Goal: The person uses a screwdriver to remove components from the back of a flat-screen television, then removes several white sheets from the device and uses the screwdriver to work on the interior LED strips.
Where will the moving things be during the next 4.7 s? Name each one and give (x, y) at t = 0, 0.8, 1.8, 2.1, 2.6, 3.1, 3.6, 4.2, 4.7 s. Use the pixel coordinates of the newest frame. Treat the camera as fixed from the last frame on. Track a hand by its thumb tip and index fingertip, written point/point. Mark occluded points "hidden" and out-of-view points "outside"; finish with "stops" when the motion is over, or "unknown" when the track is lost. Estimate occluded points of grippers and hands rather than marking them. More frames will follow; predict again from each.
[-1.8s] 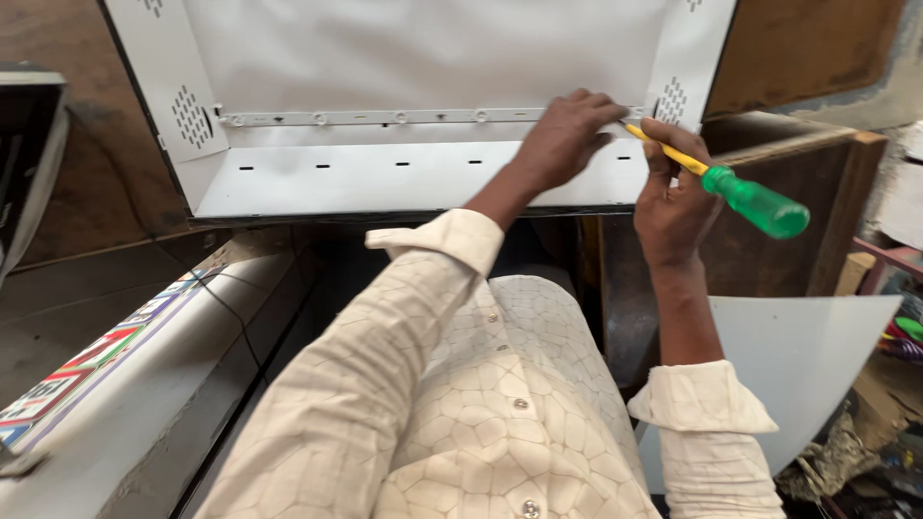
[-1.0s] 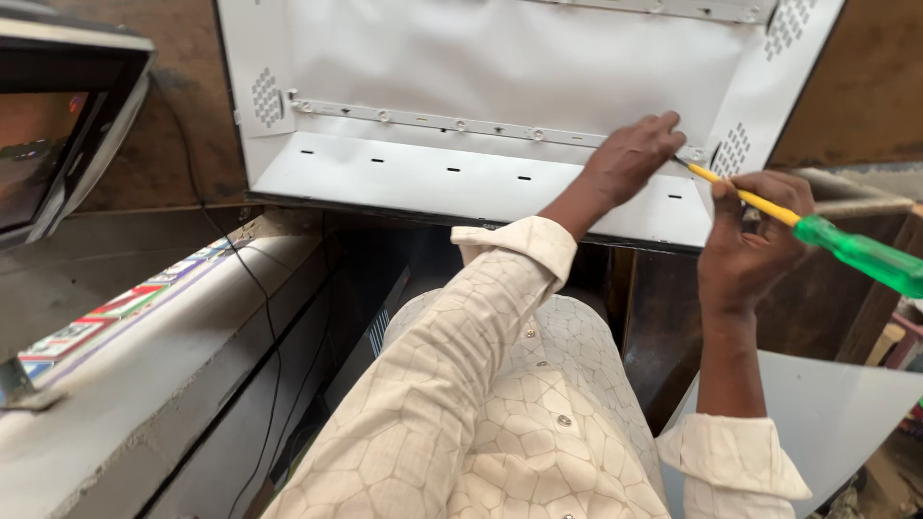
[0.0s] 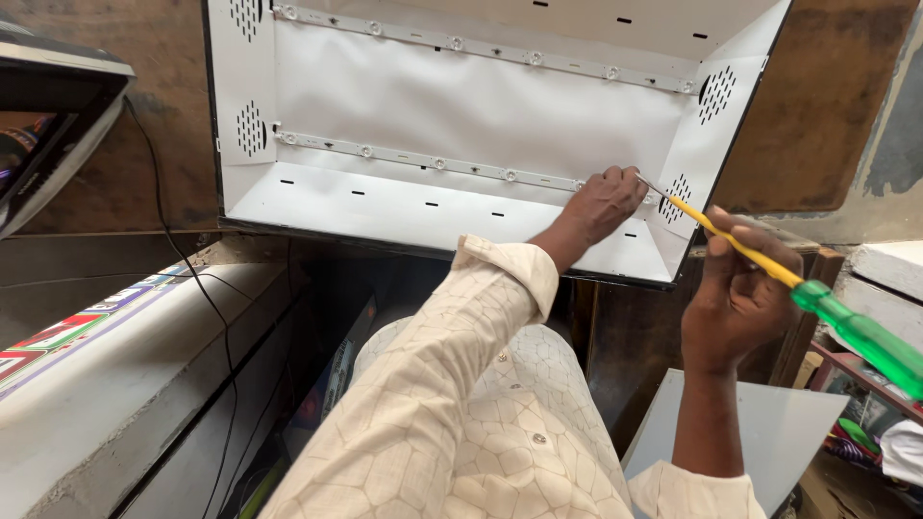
screwdriver with green handle and yellow shaft: (782, 274) (822, 95) (789, 93) (801, 84) (819, 70) (809, 60) (848, 60) (750, 52) (526, 9)
left hand: (628, 191)/(629, 188) (617, 198)/(619, 194) (652, 97)/(683, 64) (702, 88)/(714, 75) (703, 94)/(697, 73) (702, 88)/(688, 72) (657, 67)/(666, 63) (618, 87)/(610, 86) (465, 91)/(463, 37)
right hand: (719, 233)/(737, 236) (762, 82)/(769, 79) (741, 74)/(748, 74) (739, 64)/(743, 64) (724, 67)/(782, 58) (729, 69)/(758, 56) (765, 48)/(772, 38) (663, 42)/(680, 26) (466, 21)/(475, 14)

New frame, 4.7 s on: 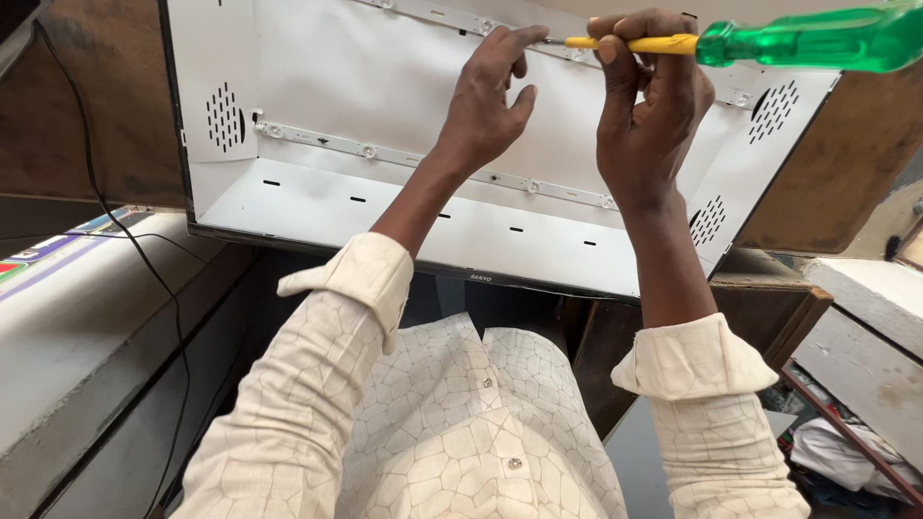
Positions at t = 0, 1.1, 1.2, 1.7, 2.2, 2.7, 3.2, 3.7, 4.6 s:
screwdriver with green handle and yellow shaft: (689, 45) (592, 18) (599, 16) (681, 186) (635, 241) (636, 251) (629, 247) (629, 247) (606, 251)
left hand: (529, 91)/(545, 30) (547, 53)/(548, 27) (545, 50)/(544, 29) (543, 37)/(554, 28) (561, 37)/(543, 54) (504, 196)/(532, 174) (499, 202)/(538, 177) (511, 201)/(547, 169) (520, 173)/(523, 171)
right hand: (606, 37)/(618, 30) (602, 14)/(628, 6) (610, 20)/(631, 4) (601, 158)/(615, 154) (569, 211)/(581, 206) (571, 217)/(584, 213) (566, 216)/(580, 214) (567, 214)/(581, 214) (552, 220)/(563, 213)

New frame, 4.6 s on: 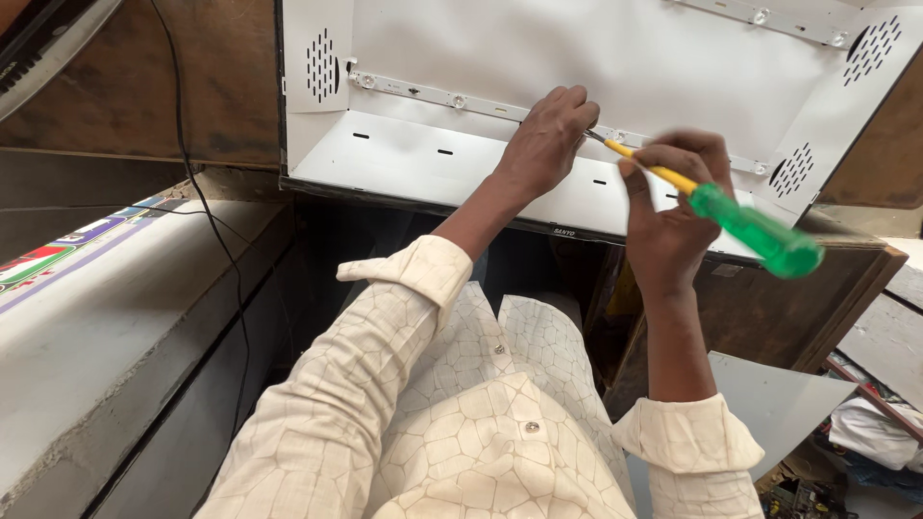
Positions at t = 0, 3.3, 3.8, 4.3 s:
screwdriver with green handle and yellow shaft: (689, 187) hidden (496, 5) (472, 88)
right hand: (628, 159)/(643, 149) outside (421, 9)/outside (411, 84)/(412, 74)

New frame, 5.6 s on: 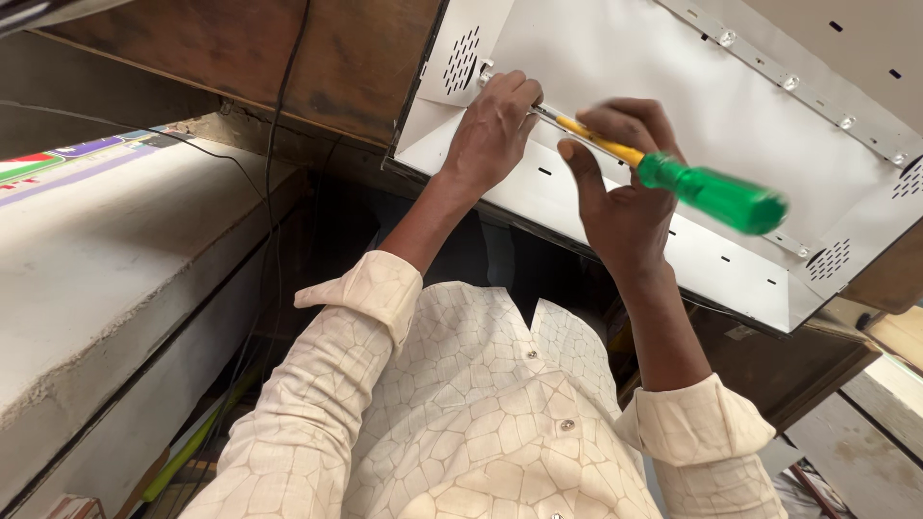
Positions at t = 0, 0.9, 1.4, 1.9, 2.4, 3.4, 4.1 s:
screwdriver with green handle and yellow shaft: (640, 160) outside (767, 397) (871, 434) (811, 396) (848, 445) (848, 445)
long white LED strip: (635, 166) (635, 166) (635, 166) (635, 166) (635, 166) (647, 157) (654, 166)
left hand: (540, 111)/(533, 90) (539, 110)/(534, 106) (631, 224)/(633, 226) (726, 353)/(723, 352) (761, 322)/(786, 311) (653, 174)/(666, 158) (690, 189)/(692, 182)
right hand: (574, 141)/(583, 112) (776, 360)/(773, 348) (726, 367)/(732, 375) (773, 368)/(766, 364) (739, 363)/(731, 360) (758, 248)/(771, 231) (799, 262)/(790, 248)

